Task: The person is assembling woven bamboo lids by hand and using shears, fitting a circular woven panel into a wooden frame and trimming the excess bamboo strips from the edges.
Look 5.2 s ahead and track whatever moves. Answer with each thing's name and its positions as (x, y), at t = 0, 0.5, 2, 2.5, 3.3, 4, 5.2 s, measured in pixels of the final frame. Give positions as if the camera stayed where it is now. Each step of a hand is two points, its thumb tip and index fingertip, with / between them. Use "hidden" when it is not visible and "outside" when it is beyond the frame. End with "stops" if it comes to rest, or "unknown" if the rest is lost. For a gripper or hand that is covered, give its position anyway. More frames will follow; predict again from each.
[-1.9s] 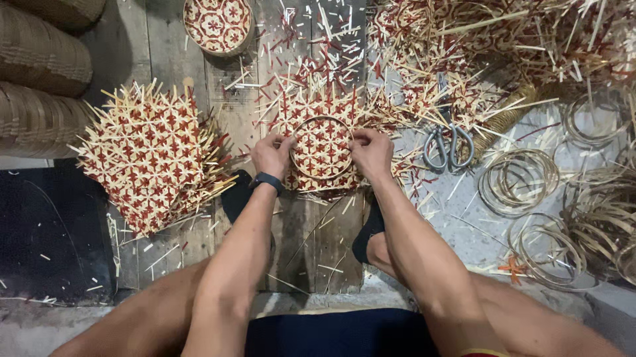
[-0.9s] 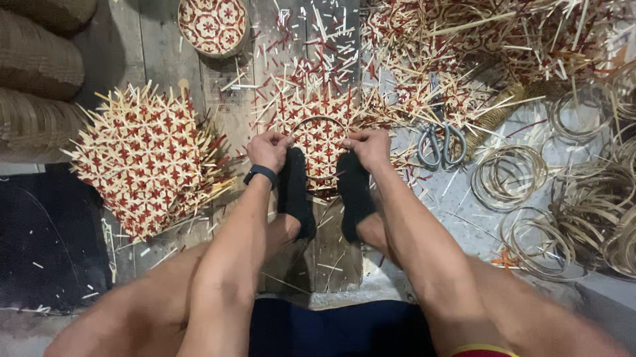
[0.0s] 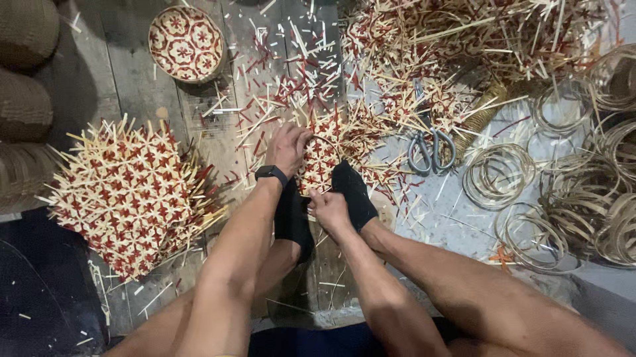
red and cream woven bamboo panel: (319, 164) (315, 167) (334, 175) (330, 165) (339, 151) (341, 153) (343, 160)
thin bamboo ring: (318, 166) (315, 169) hidden hidden hidden hidden (343, 161)
round wooden block: hidden hidden (333, 174) (330, 163) (334, 149) (340, 152) (342, 158)
grey-handled metal shears: (428, 132) (428, 132) (440, 140) (429, 184) (423, 186) (399, 183) (385, 154)
left hand: (307, 133)/(309, 132) (307, 136)/(302, 136) (328, 210)/(332, 202) (345, 182)/(335, 152) (350, 168)/(333, 138) (357, 172)/(340, 143) (351, 180)/(351, 149)
right hand: (311, 189)/(314, 203) (331, 145)/(338, 156) (440, 164)/(456, 153) (427, 202)/(424, 198) (424, 196)/(437, 195) (401, 197)/(407, 183) (401, 162)/(414, 154)

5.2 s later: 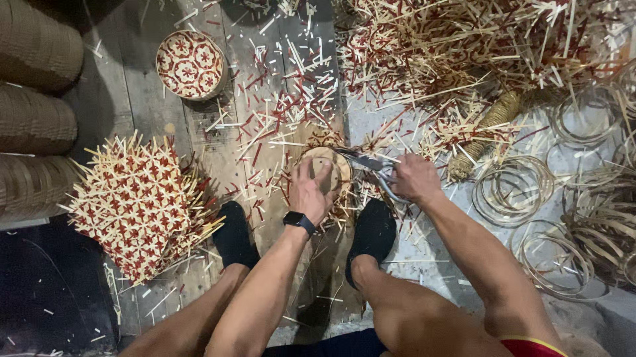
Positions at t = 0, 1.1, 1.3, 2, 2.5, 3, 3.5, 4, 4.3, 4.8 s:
red and cream woven bamboo panel: (324, 174) (324, 176) (321, 174) (323, 174) (321, 177) (320, 180) (326, 182) (331, 186) (328, 186) (325, 184)
thin bamboo ring: (324, 175) (324, 177) (321, 175) (323, 177) (321, 177) (320, 180) (326, 182) (331, 186) (328, 186) (325, 184)
round wooden block: (323, 172) (324, 176) (321, 175) (322, 176) (319, 177) (319, 179) (324, 183) (330, 186) (327, 188) (324, 180)
grey-handled metal shears: (375, 166) (364, 159) (370, 159) (364, 159) (367, 163) (362, 156) (422, 136) (416, 138) stops
left hand: (333, 194)/(331, 162) (329, 196)/(340, 165) (332, 194)/(323, 160) (331, 201)/(339, 175) (326, 195)/(321, 163) (324, 201)/(330, 172) (308, 158)/(301, 160) (321, 157)/(314, 156) (299, 181)/(298, 180) (297, 182)/(298, 178)
right hand: (388, 174)/(403, 166) (389, 163)/(395, 162) (392, 170)/(401, 164) (386, 164)/(393, 154) (383, 168)/(396, 159) (385, 168)/(392, 164) (404, 170)/(431, 160) (351, 170)/(355, 172) (353, 187)/(353, 189) (351, 187)/(351, 192)

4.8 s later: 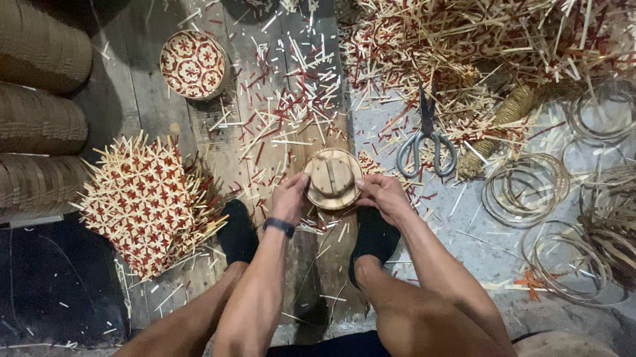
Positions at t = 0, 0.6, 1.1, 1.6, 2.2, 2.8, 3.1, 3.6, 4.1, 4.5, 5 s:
red and cream woven bamboo panel: (333, 179) (323, 183) (330, 167) (305, 180) (285, 178) (317, 190) stops
thin bamboo ring: (333, 179) (323, 183) (331, 169) (305, 180) (285, 178) (317, 190) stops
left hand: (305, 178)/(306, 173) (302, 188)/(303, 176) (313, 167)/(315, 155) (273, 161)/(280, 179) (243, 156)/(259, 171) (287, 163)/(289, 186) (283, 169)/(287, 176) (282, 180)/(281, 178) (286, 174)/(285, 170) (287, 170)/(287, 167) (337, 212)/(335, 191)
right hand: (359, 183)/(358, 187) (344, 191)/(358, 168) (323, 191)/(343, 168) (345, 191)/(347, 168) (360, 180)/(353, 174) (354, 158)/(354, 158) (340, 177)/(344, 165) (340, 179)/(343, 177) (347, 176)/(348, 177) (344, 176)/(346, 171) (345, 189)/(347, 191)

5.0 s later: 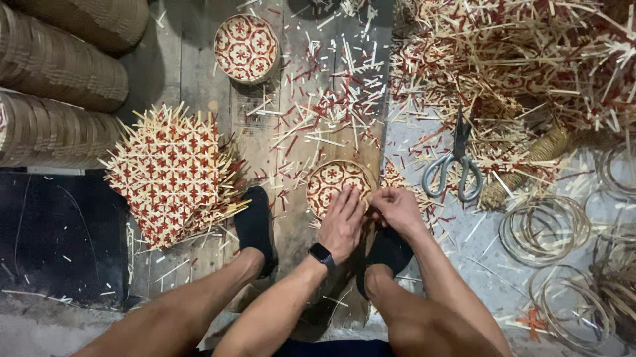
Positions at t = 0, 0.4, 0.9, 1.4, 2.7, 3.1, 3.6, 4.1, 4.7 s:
red and cream woven bamboo panel: (340, 190) (319, 126) (238, 35) (234, 46) stops
thin bamboo ring: (340, 190) (319, 126) (238, 35) (234, 46) stops
red and cream woven bamboo panel: (166, 177) (166, 177) (166, 177) (166, 177) (137, 163) (152, 173) (162, 165) (184, 152) (188, 152)
left hand: (360, 219)/(363, 198) (307, 160)/(316, 148) (240, 80)/(249, 62) (230, 81)/(223, 50) (136, 173)/(138, 169) (163, 195)/(136, 217) (156, 181)/(143, 185) (162, 186)/(146, 187) (143, 165)/(138, 172)
right hand: (371, 198)/(372, 200) (380, 207)/(379, 208) (384, 222)/(383, 222) (380, 220)/(382, 220) (358, 206)/(355, 206) (355, 205)/(354, 206) (354, 205)/(353, 207) (356, 206)/(355, 207) (359, 206)/(358, 205)

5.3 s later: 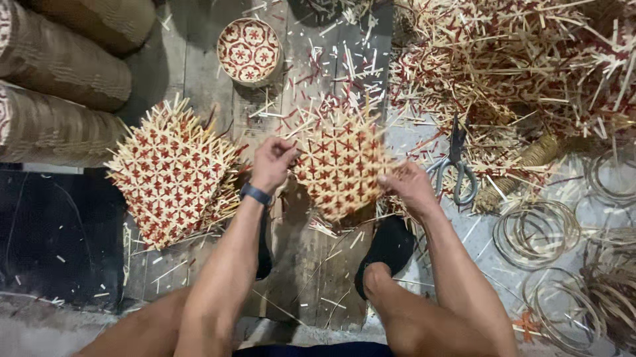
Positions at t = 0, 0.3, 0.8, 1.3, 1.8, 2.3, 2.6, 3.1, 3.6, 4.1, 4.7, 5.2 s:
red and cream woven bamboo panel: (338, 165) (342, 174) (340, 171) (340, 169) (331, 173) (336, 180) stops
thin bamboo ring: hidden hidden hidden hidden (543, 220) (555, 249) (470, 257) (384, 320) (338, 180) (341, 186) (329, 179) (330, 184)
left hand: (295, 151)/(291, 147) (310, 139)/(302, 130) (314, 177)/(305, 170) (318, 172)/(306, 163) (306, 180)/(287, 165) (334, 173)/(324, 156) (463, 236)/(468, 224) (332, 189)/(328, 248) (277, 155)/(301, 164) (304, 162)/(301, 177) (294, 167)/(293, 168) (303, 179)/(296, 174)
right hand: (381, 179)/(388, 169) (369, 184)/(380, 170) (365, 180)/(370, 176) (371, 179)/(379, 172) (543, 236)/(544, 236) (523, 256)/(524, 253) (497, 251)/(502, 239) (345, 256)/(355, 245) (410, 170)/(380, 180) (381, 163)/(380, 190) (360, 174)/(365, 171) (360, 181)/(363, 174)

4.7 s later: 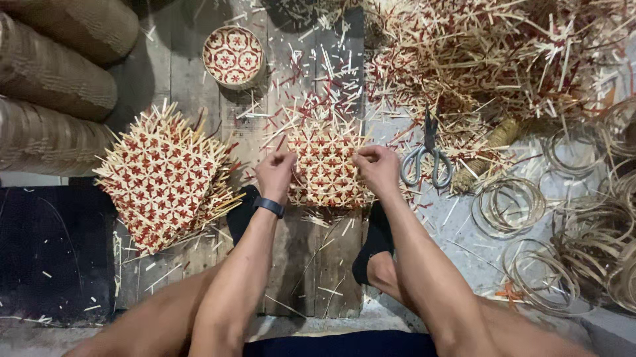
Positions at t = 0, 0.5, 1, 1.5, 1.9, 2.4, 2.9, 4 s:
red and cream woven bamboo panel: (327, 169) (327, 169) (327, 169) (327, 169) (327, 169) (337, 170) (326, 169) (316, 187)
thin bamboo ring: (325, 164) (325, 170) (324, 172) (325, 171) (326, 174) (336, 173) (324, 173) hidden
left hand: (292, 154)/(290, 155) (299, 167)/(292, 163) (298, 169)/(292, 164) (298, 169)/(293, 166) (301, 171)/(295, 167) (331, 144)/(332, 140) (318, 144)/(312, 154) (307, 162)/(299, 168)
right hand: (354, 157)/(357, 154) (353, 165)/(355, 158) (350, 165)/(354, 161) (350, 167)/(355, 161) (350, 167)/(356, 162) (327, 194)/(327, 206) (343, 154)/(349, 161) (311, 164)/(318, 158)

